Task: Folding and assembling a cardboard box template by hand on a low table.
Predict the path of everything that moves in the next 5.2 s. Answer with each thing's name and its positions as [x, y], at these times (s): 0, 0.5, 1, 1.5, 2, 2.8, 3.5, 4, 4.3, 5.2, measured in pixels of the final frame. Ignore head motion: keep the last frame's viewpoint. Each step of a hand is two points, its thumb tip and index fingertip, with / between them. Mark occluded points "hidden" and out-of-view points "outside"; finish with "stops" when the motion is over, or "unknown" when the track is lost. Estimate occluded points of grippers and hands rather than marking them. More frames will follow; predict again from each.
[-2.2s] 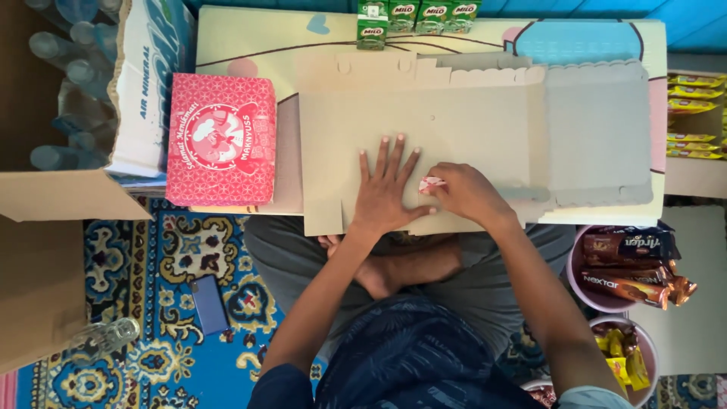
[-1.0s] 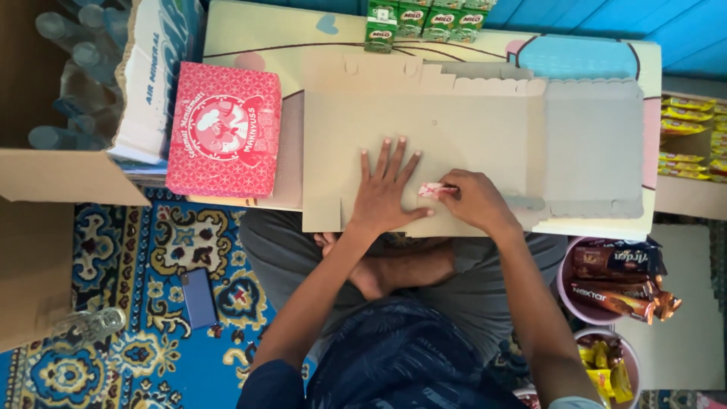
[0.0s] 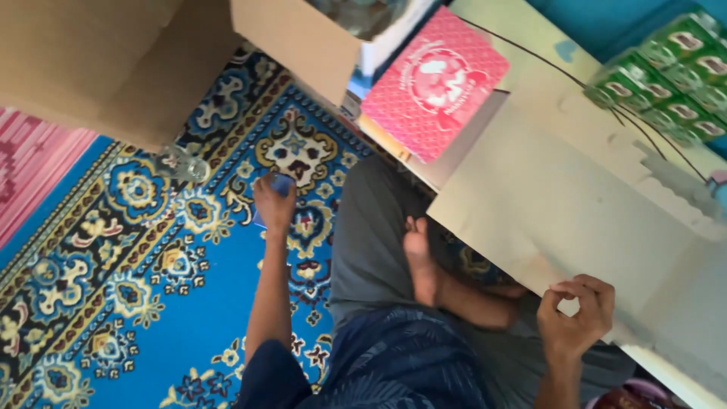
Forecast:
blue smartphone: [276, 195] [285, 197] [431, 314] [500, 348] [490, 338] [294, 209] [274, 227] [284, 233] stops
left hand: [294, 187]/[272, 175] [299, 206]/[274, 189] [394, 331]/[453, 288] [443, 345]/[501, 313] [438, 340]/[491, 309] [303, 232]/[292, 197] [291, 219]/[262, 210] [505, 268]/[520, 254] [551, 234]/[577, 214] [552, 234]/[574, 210]
right hand: [563, 293]/[557, 289] [453, 273]/[447, 273] [467, 355]/[458, 290] [534, 402]/[522, 354] [510, 368]/[511, 344] [499, 329]/[495, 292] [585, 322]/[597, 304] [560, 298]/[575, 285] [550, 282]/[556, 272] [564, 268]/[565, 271]

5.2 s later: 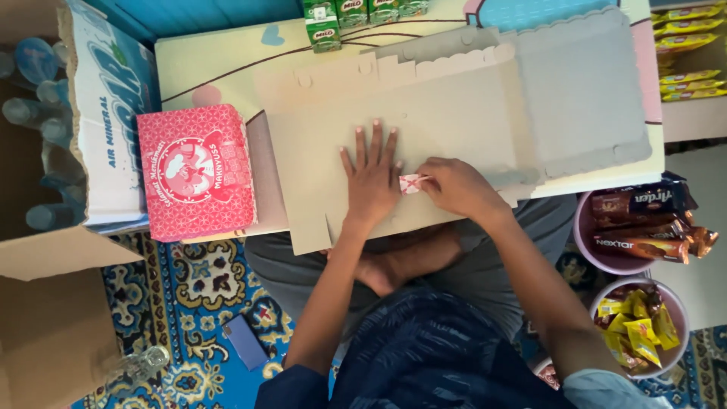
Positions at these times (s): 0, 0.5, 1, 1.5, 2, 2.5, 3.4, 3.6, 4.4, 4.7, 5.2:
left hand: [398, 165]/[395, 133] [436, 216]/[432, 182] [420, 192]/[420, 179] [418, 191]/[419, 179] [434, 200]/[440, 179] [442, 187]/[443, 184] [437, 181]/[437, 181] [439, 185]/[438, 185] [439, 208]/[443, 200] [421, 229]/[415, 203] [372, 251]/[360, 225]
right hand: [421, 187]/[426, 187] [478, 206]/[477, 184] [475, 181]/[473, 174] [477, 182]/[475, 178] [554, 166]/[543, 152] [536, 174]/[534, 167] [535, 164]/[535, 161] [535, 168]/[535, 164] [499, 191]/[498, 185] [496, 199]/[496, 184] [417, 228]/[411, 211]

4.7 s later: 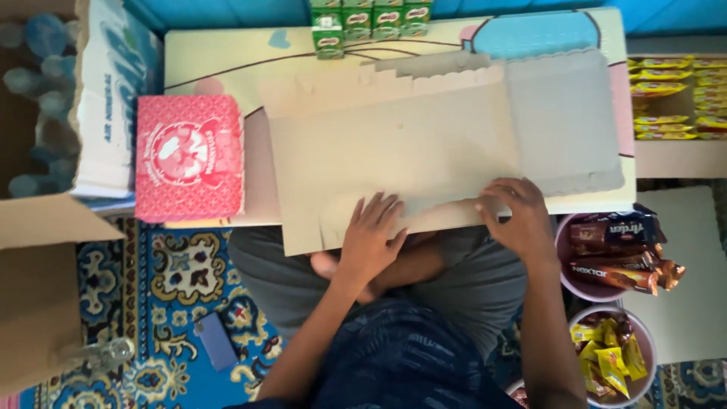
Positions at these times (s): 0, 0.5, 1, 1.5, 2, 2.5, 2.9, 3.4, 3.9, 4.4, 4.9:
flat cardboard box template with pink patterned underside: [395, 152] [393, 155] [392, 155] [395, 155] [393, 155] [394, 155] [397, 151] [406, 150] stops
left hand: [408, 230]/[403, 203] [359, 250]/[349, 222] [352, 245]/[343, 219] [353, 245]/[344, 220] [352, 246]/[343, 222] [349, 242]/[339, 218] [353, 240]/[333, 209] [354, 240]/[337, 194] [337, 165]/[311, 129] stops
right hand: [480, 207]/[481, 191] [404, 228]/[399, 211] [409, 228]/[406, 211] [409, 196]/[410, 188] [411, 211]/[410, 208] [412, 232]/[409, 214] [398, 234]/[392, 207] [407, 212]/[397, 198] [392, 200]/[387, 193] [377, 207]/[376, 200] [365, 199]/[366, 192]

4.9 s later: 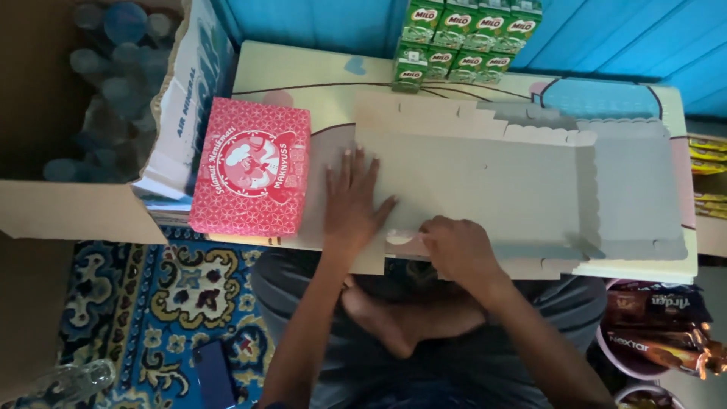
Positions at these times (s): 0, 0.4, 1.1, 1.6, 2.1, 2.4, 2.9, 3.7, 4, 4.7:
left hand: [396, 200]/[376, 160] [397, 199]/[375, 160] [398, 198]/[375, 158] [396, 200]/[376, 158] [399, 199]/[376, 158] [400, 197]/[376, 157] [398, 198]/[377, 158] [411, 244]/[395, 230] [416, 236]/[389, 235] [440, 238]/[396, 226]
right hand: [425, 239]/[425, 232] [410, 234]/[408, 230] [396, 235]/[394, 236] [397, 236]/[397, 231] [441, 233]/[440, 227] [438, 233]/[438, 225] [461, 234]/[461, 225] [465, 243]/[468, 237] [465, 238]/[481, 241] [451, 237]/[476, 240]

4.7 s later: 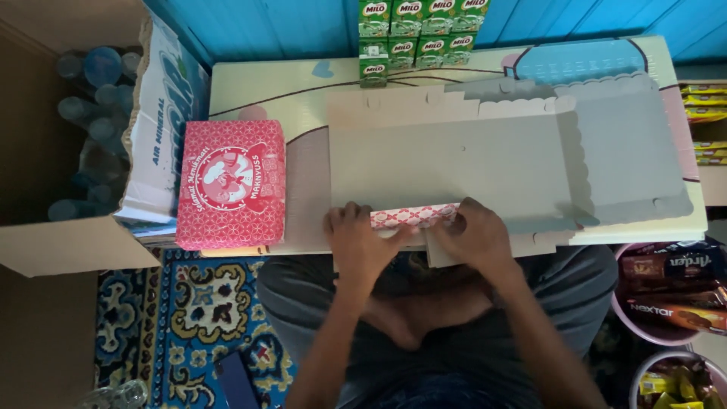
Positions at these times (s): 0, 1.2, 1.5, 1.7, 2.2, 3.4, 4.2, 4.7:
left hand: [415, 227]/[374, 219] [397, 227]/[370, 225] [396, 231]/[369, 225] [394, 238]/[372, 227] [388, 230]/[366, 222] [383, 242]/[367, 223] [377, 252]/[358, 192] [377, 250]/[359, 192]
right hand: [430, 224]/[458, 225] [445, 222]/[458, 222] [445, 223]/[459, 224] [441, 234]/[445, 217] [432, 228]/[428, 210] [388, 226]/[389, 219] [368, 232]/[387, 230] [373, 227]/[381, 225]

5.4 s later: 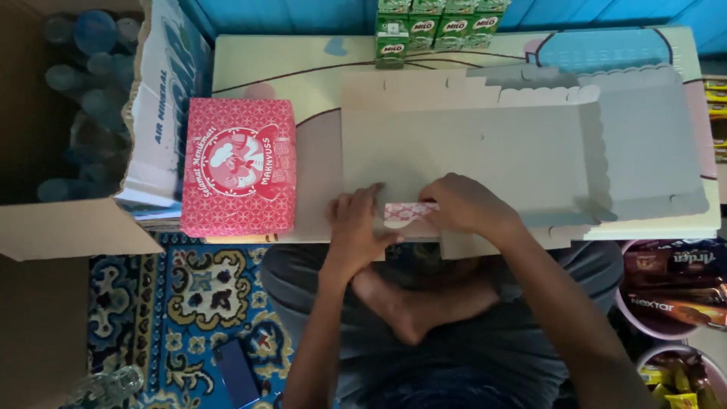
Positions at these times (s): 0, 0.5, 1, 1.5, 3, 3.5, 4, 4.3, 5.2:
flat cardboard box template with pink patterned underside: [474, 161] [474, 161] [474, 159] [475, 161] [472, 163] [471, 161] [469, 163] [469, 163] [544, 171]
left hand: [398, 241]/[381, 186] [404, 243]/[383, 189] [401, 244]/[382, 187] [406, 243]/[384, 187] [399, 241]/[382, 188] [398, 240]/[382, 188] [400, 237]/[379, 187] [398, 242]/[378, 189] [432, 228]/[432, 214]
right hand: [429, 216]/[425, 203] [451, 210]/[451, 202] [465, 209]/[460, 199] [469, 213]/[467, 211] [426, 213]/[427, 211] [401, 219]/[412, 217] [388, 219]/[405, 222] [392, 215]/[404, 215] [483, 227]/[485, 222]

